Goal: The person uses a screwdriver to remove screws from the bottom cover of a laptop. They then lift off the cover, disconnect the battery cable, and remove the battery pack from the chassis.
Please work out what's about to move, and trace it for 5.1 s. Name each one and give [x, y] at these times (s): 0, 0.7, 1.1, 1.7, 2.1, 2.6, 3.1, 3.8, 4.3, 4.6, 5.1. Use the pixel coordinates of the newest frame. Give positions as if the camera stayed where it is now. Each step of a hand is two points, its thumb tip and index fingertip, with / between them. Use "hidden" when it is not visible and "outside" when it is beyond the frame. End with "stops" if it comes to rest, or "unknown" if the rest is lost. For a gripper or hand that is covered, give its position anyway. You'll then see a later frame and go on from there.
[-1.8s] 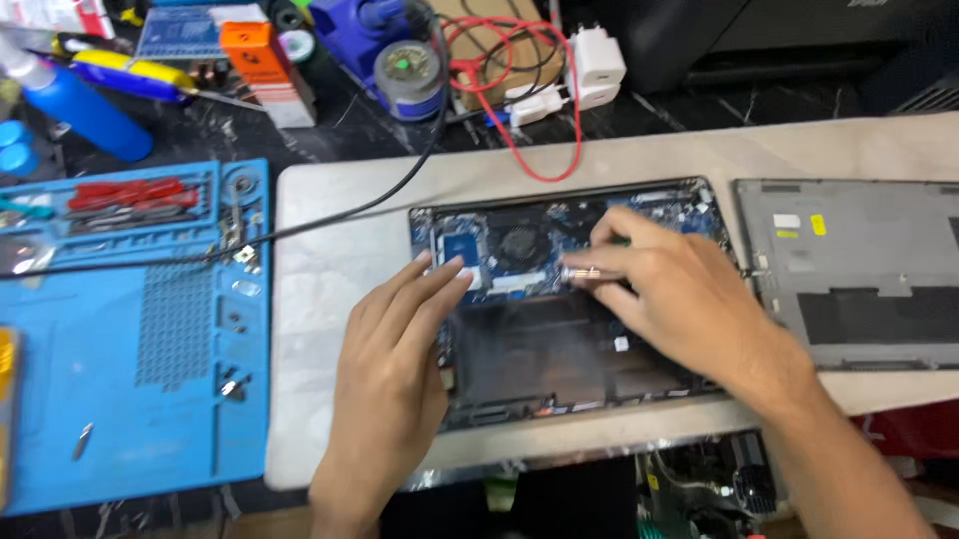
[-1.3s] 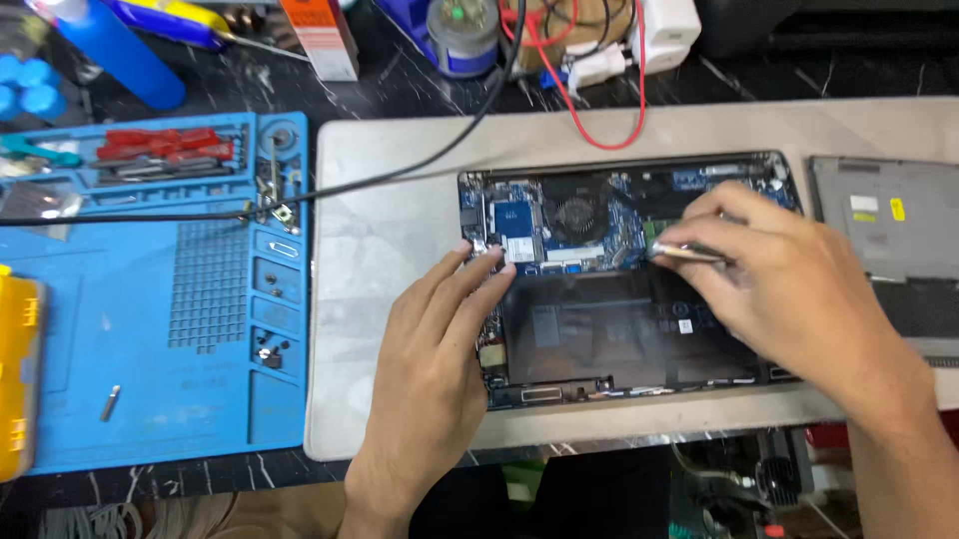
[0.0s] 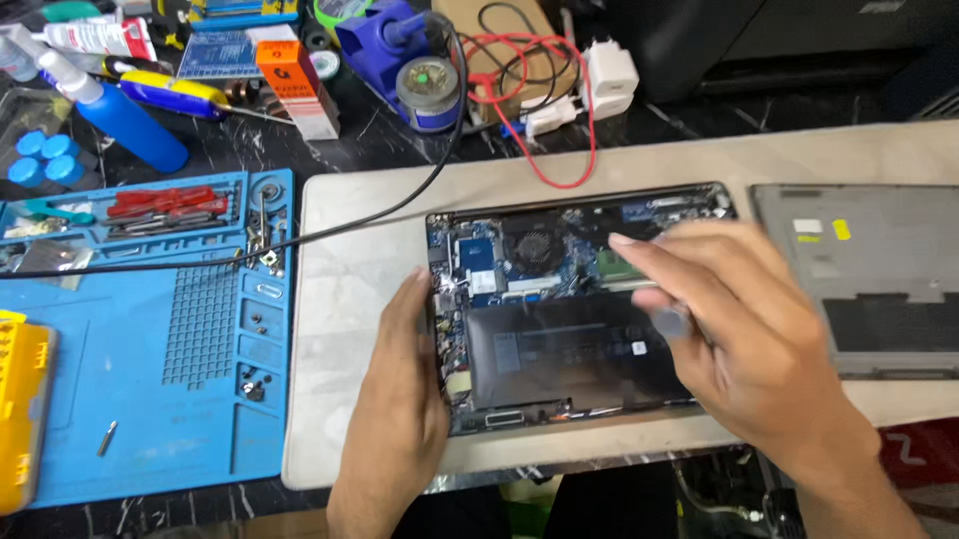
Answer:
silver precision screwdriver: [641, 286] [542, 273] [583, 266] [604, 252] [555, 261] [545, 265] [452, 283] [456, 269] [456, 282] [469, 259] [467, 260]
left hand: [417, 364]/[427, 277] [429, 355]/[445, 326] [444, 364]/[433, 357] [456, 370]/[448, 370] [457, 366]/[450, 355] [456, 366]/[447, 353] [453, 369]/[448, 355] [452, 367]/[439, 344] [454, 312]/[451, 256] [466, 268]/[489, 269] [479, 263]/[464, 259]
right hand: [645, 281]/[623, 242] [543, 258]/[573, 227] [587, 234]/[624, 198] [620, 218]/[660, 219] [558, 246]/[604, 235] [555, 250]/[596, 237] [431, 247]/[467, 227] [442, 220]/[410, 224] [420, 228]/[425, 212] [428, 217]/[463, 205] [423, 216]/[436, 198]

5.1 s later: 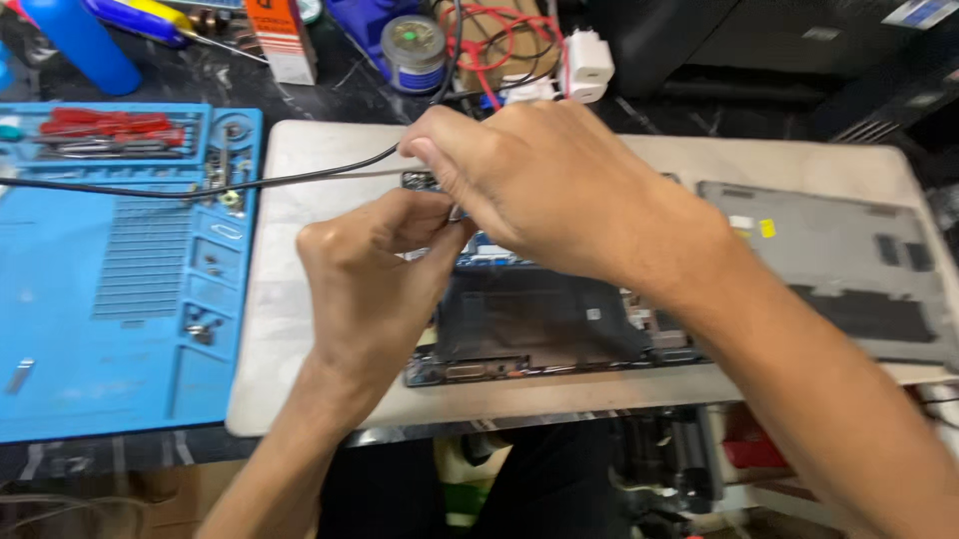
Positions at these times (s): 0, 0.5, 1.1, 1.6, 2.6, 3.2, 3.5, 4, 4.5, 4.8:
silver precision screwdriver: [457, 214] [473, 182] [477, 173] [451, 212] [453, 204] [461, 219] [535, 186] [625, 258] [570, 267] [521, 265]
tiny screw: hidden hidden hidden hidden hidden hidden [452, 243] [492, 316] [454, 322] hidden
left hand: [466, 221]/[453, 214] [480, 220]/[481, 212] [477, 217]/[476, 215] [485, 221]/[433, 201] [463, 222]/[492, 223] [416, 254]/[435, 223] [410, 267]/[425, 240] [492, 317]/[489, 299] [449, 323]/[454, 323] [275, 325]/[274, 309]
right hand: [424, 161]/[433, 150] [466, 180]/[417, 136] [449, 181]/[421, 140] [426, 174]/[425, 140] [446, 182]/[411, 145] [437, 198]/[449, 167] [532, 148]/[537, 131] [679, 202]/[674, 202] [605, 220]/[603, 221] [556, 219]/[560, 217]

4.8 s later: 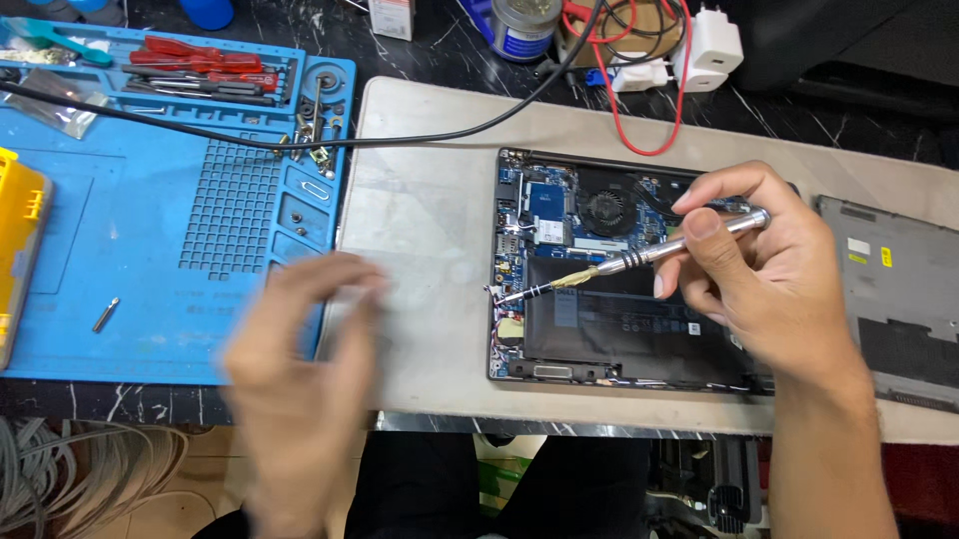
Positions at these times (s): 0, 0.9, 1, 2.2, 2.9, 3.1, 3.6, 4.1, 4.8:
silver precision screwdriver: [632, 260] [641, 264] [645, 260] [917, 386] [868, 283] [818, 257] [779, 257] [787, 320] [728, 362]
left hand: [372, 292]/[372, 275] [262, 252]/[273, 235] [257, 257]/[278, 231] [758, 415]/[764, 353] [738, 402]/[723, 337] [735, 397]/[722, 333] [728, 398]/[715, 334] [625, 410]/[601, 314] [623, 397]/[608, 312]
right hand: [690, 215]/[685, 213] [693, 222]/[688, 221] [698, 218]/[697, 218] [943, 378]/outside [900, 268]/[949, 268] [853, 236]/[899, 232] [809, 245]/[856, 235] [803, 309]/[788, 318] [753, 361]/[773, 339]

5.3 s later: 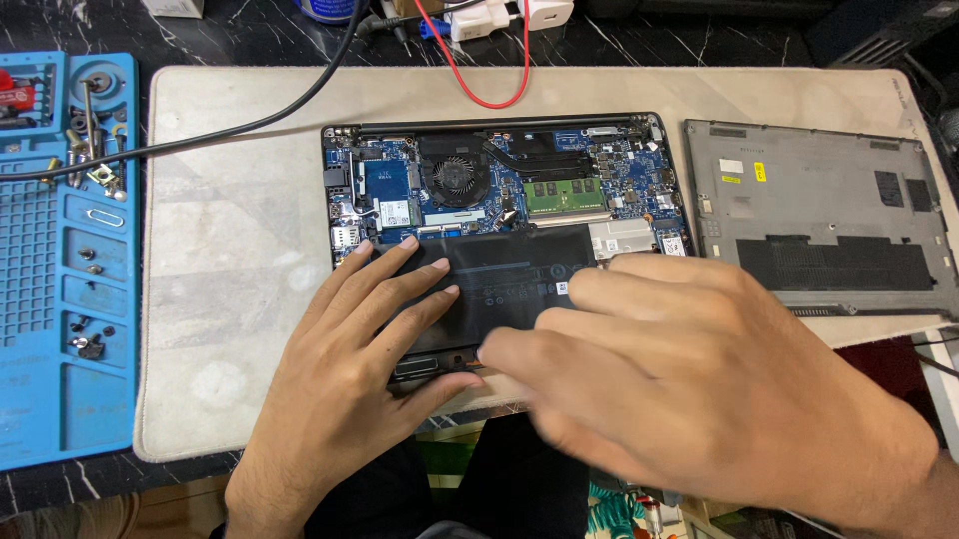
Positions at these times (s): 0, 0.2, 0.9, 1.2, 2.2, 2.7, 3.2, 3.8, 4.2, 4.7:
silver precision screwdriver: [518, 348] [490, 359] [511, 352] [513, 347] [539, 353] [631, 294] [576, 296] [538, 291] [570, 280] [703, 318]
tiny screw: hidden hidden hidden hidden hidden [471, 346] [405, 368] [92, 280] hidden hidden
left hand: [485, 376]/[456, 297] [482, 378]/[454, 291] [482, 385]/[452, 293] [482, 386]/[453, 295] [480, 386]/[453, 293] [464, 375]/[438, 311] [400, 372]/[400, 373] [85, 286]/[81, 277] [51, 302]/[47, 276] [566, 371]/[556, 326]
right hand: [523, 366]/[523, 364] [491, 363]/[447, 299] [523, 348]/[514, 325] [519, 316]/[553, 306] [581, 396]/[517, 331] [679, 271]/[672, 237] [650, 246]/[651, 227] [603, 242]/[607, 224] [641, 229]/[648, 211] [791, 292]/[799, 261]

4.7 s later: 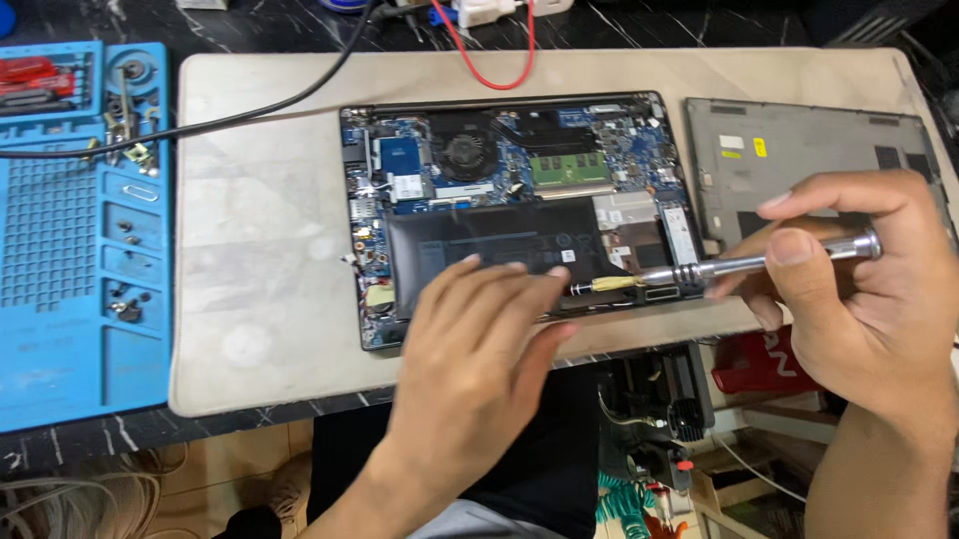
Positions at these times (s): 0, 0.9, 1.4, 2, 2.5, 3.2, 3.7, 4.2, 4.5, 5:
silver precision screwdriver: [701, 271] [755, 284] [753, 291] [693, 277] [714, 266] [717, 264] [714, 265] [700, 272] [744, 262] [750, 229]
left hand: [571, 323]/[562, 279] [604, 317]/[597, 275] [604, 316]/[595, 274] [597, 318]/[595, 274] [601, 316]/[596, 275] [601, 317]/[596, 274] [603, 317]/[596, 274] [602, 318]/[597, 275] [605, 319]/[598, 275] [547, 304]/[533, 271]
right hand: [783, 238]/[791, 212] [765, 264]/[831, 252] [714, 303]/[745, 253] [712, 248]/[673, 213] [739, 263]/[696, 221] [753, 280]/[699, 223] [741, 253]/[698, 217] [717, 272]/[717, 218] [739, 278]/[733, 222] [836, 197]/[884, 159]

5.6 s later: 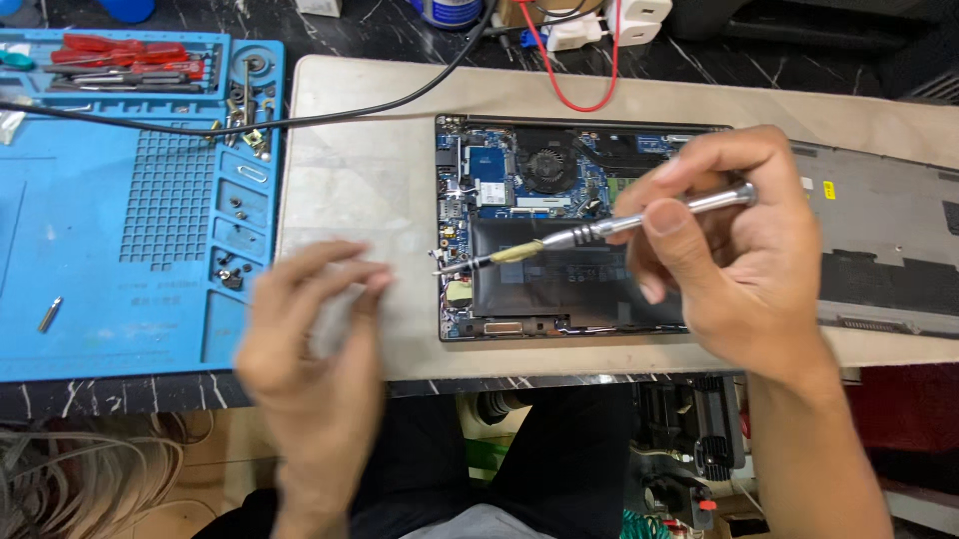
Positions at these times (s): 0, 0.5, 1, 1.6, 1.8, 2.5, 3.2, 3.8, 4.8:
silver precision screwdriver: [596, 231] [565, 236] [714, 246] [720, 231] [761, 201] [772, 214] [788, 194] outside outside
black laptop battery: [562, 274] [562, 274] [562, 274] [562, 274] [575, 268] [578, 269] [644, 257] [920, 284] outside
grey laptop bottom cover: [877, 240] [877, 240] [877, 240] [877, 240] [877, 240] [877, 240] [877, 240] [877, 240] outside
tiny screw: [406, 256] [254, 232] hidden hidden hidden hidden hidden hidden hidden
left hand: [382, 278]/[374, 267] [245, 237]/[246, 229] [436, 266]/[434, 232] [568, 312]/[494, 229] [566, 314]/[486, 228] [542, 305]/[478, 224] [580, 295]/[551, 212] [832, 340]/[843, 237] [808, 235]/[869, 144]
right hand: [656, 211]/[678, 185] [612, 215]/[631, 188] [783, 230]/[812, 210] [749, 275]/[757, 272] [759, 265]/[711, 289] [675, 288]/[748, 316] [662, 329]/[758, 203] [914, 362]/outside [955, 372]/outside

